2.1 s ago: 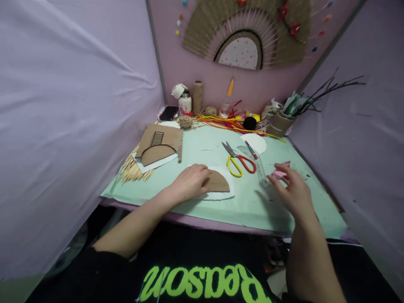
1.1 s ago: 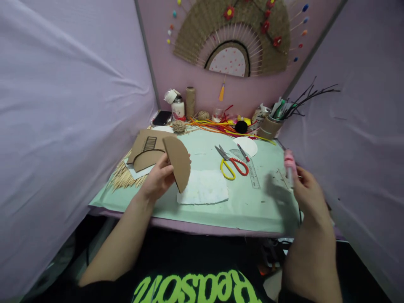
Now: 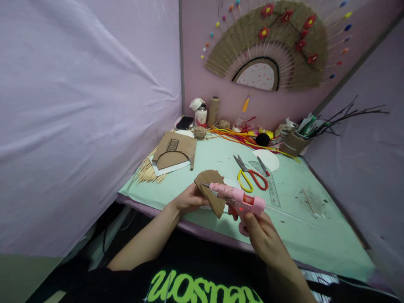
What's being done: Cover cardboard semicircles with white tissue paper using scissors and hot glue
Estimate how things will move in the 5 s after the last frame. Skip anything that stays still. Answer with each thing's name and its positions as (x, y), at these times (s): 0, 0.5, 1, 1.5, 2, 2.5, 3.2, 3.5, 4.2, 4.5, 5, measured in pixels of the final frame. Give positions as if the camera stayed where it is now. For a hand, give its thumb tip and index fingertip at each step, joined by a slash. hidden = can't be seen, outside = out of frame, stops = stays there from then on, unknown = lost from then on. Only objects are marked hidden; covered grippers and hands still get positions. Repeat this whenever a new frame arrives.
pink hot glue gun: (240, 200) (243, 196) (247, 192) (253, 193) (253, 195) (253, 197) (254, 204) (254, 207) (255, 212) (252, 213) (249, 206)
left hand: (210, 204)/(219, 176) (211, 206)/(220, 178) (209, 205)/(218, 179) (207, 203)/(220, 182) (206, 200)/(216, 178) (206, 199)/(216, 176) (206, 196)/(212, 170) (206, 196)/(210, 168) (207, 196)/(209, 170) (208, 196)/(210, 170) (212, 204)/(214, 173)
right hand: (242, 209)/(234, 219) (244, 204)/(235, 215) (247, 199)/(240, 210) (251, 200)/(242, 206) (252, 202)/(241, 206) (254, 203)/(245, 213) (254, 211)/(249, 222) (254, 213)/(246, 220) (258, 220)/(254, 233) (256, 220)/(253, 234) (251, 214)/(237, 217)

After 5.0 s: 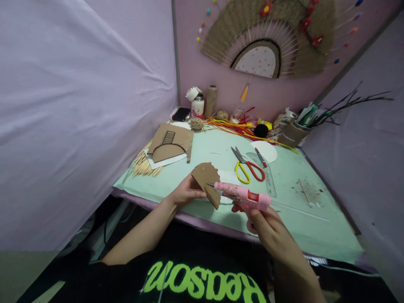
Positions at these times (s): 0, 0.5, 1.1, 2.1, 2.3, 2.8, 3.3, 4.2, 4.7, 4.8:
pink hot glue gun: (245, 197) (242, 196) (248, 203) (248, 196) (248, 197) (297, 182) (304, 192) stops
brown cardboard semicircle: (208, 181) (208, 182) (206, 179) (208, 184) (208, 183) (197, 166) (223, 178) (218, 181) stops
left hand: (208, 196)/(211, 165) (208, 199)/(212, 165) (204, 193)/(207, 162) (206, 198)/(212, 165) (205, 197)/(211, 166) (197, 179)/(200, 150) (219, 189)/(224, 157) (202, 188)/(199, 162) stops
right hand: (247, 205)/(233, 208) (245, 205)/(237, 215) (251, 211)/(248, 224) (250, 202)/(243, 215) (249, 204)/(243, 214) (291, 189)/(293, 189) (278, 189)/(286, 174) (231, 190)/(231, 174) stops

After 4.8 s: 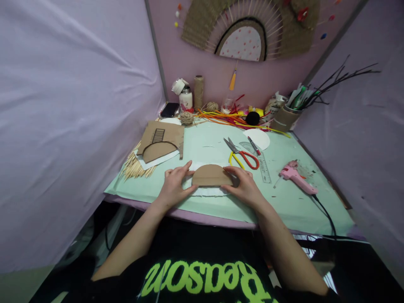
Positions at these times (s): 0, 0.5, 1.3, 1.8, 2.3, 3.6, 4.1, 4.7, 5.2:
brown cardboard semicircle: (211, 176) (211, 177) (211, 178) (211, 179) (211, 177) (211, 179) (208, 172) (211, 162) (212, 161)
white tissue sheet: (210, 190) (210, 190) (210, 190) (210, 190) (210, 190) (210, 182) (206, 174) (204, 165) (208, 162)
left hand: (197, 185)/(192, 160) (195, 185)/(193, 162) (195, 186)/(193, 165) (194, 187)/(194, 170) (209, 185)/(213, 182) (196, 163)/(197, 160) (198, 154)/(199, 155) (208, 165)/(206, 160) (206, 163)/(204, 157)
right hand: (224, 184)/(223, 170) (225, 185)/(223, 170) (223, 186)/(222, 171) (222, 187)/(222, 171) (217, 188)/(211, 184) (224, 162)/(220, 162) (218, 163)/(224, 159) (219, 162)/(222, 148) (219, 162)/(219, 158)

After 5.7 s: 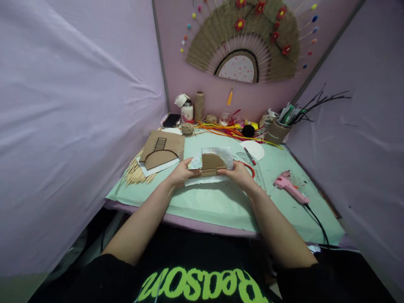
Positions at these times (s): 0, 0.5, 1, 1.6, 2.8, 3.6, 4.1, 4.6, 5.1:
brown cardboard semicircle: (211, 165) (205, 192) (194, 160) (183, 136) (178, 123) (176, 128) stops
white tissue sheet: (210, 166) (205, 194) (193, 161) (181, 137) (177, 125) (175, 130) stops
red and yellow handled scissors: (241, 165) (241, 165) (236, 164) (234, 155) (225, 155) (221, 157) (219, 160) stops
left hand: (205, 173)/(202, 162) (206, 170)/(212, 180) (190, 160)/(193, 156) (178, 144)/(185, 135) (172, 127)/(175, 118) (170, 133)/(171, 123) stops
right hand: (217, 171)/(218, 167) (217, 186)/(216, 182) (234, 169)/(240, 168) (231, 160)/(233, 163) (224, 171)/(217, 165) (215, 175)/(218, 169) stops

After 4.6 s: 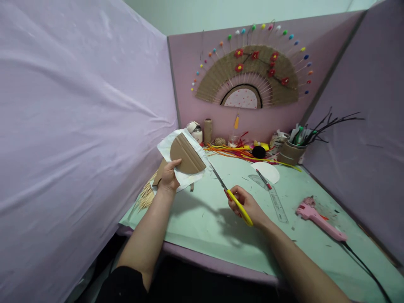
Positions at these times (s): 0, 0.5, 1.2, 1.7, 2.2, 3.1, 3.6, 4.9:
left hand: (181, 160)/(183, 151) (181, 160)/(184, 150) (180, 159)/(183, 150) (181, 161)/(184, 151) (183, 162)/(188, 154) (187, 164)/(191, 155) stops

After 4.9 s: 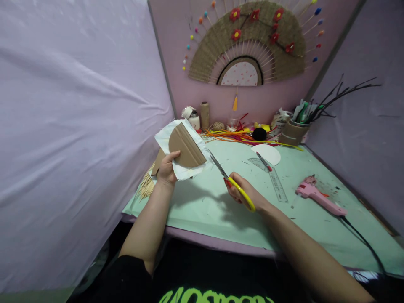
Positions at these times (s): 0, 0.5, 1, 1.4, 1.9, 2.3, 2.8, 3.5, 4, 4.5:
brown cardboard semicircle: (185, 147) (191, 152) (191, 152) (191, 152) (190, 152) (196, 155) (196, 157) (195, 157) (193, 158) (199, 162)
white tissue sheet: (184, 149) (189, 153) (189, 152) (189, 153) (189, 153) (194, 157) (194, 158) (193, 159) (192, 159) (198, 164)
left hand: (180, 152)/(185, 144) (185, 156)/(188, 147) (184, 156)/(187, 148) (184, 156)/(187, 148) (184, 157)/(187, 147) (189, 160)/(195, 151) (190, 161)/(195, 152) (189, 162)/(194, 153) (188, 162)/(194, 152) (193, 166)/(198, 157)

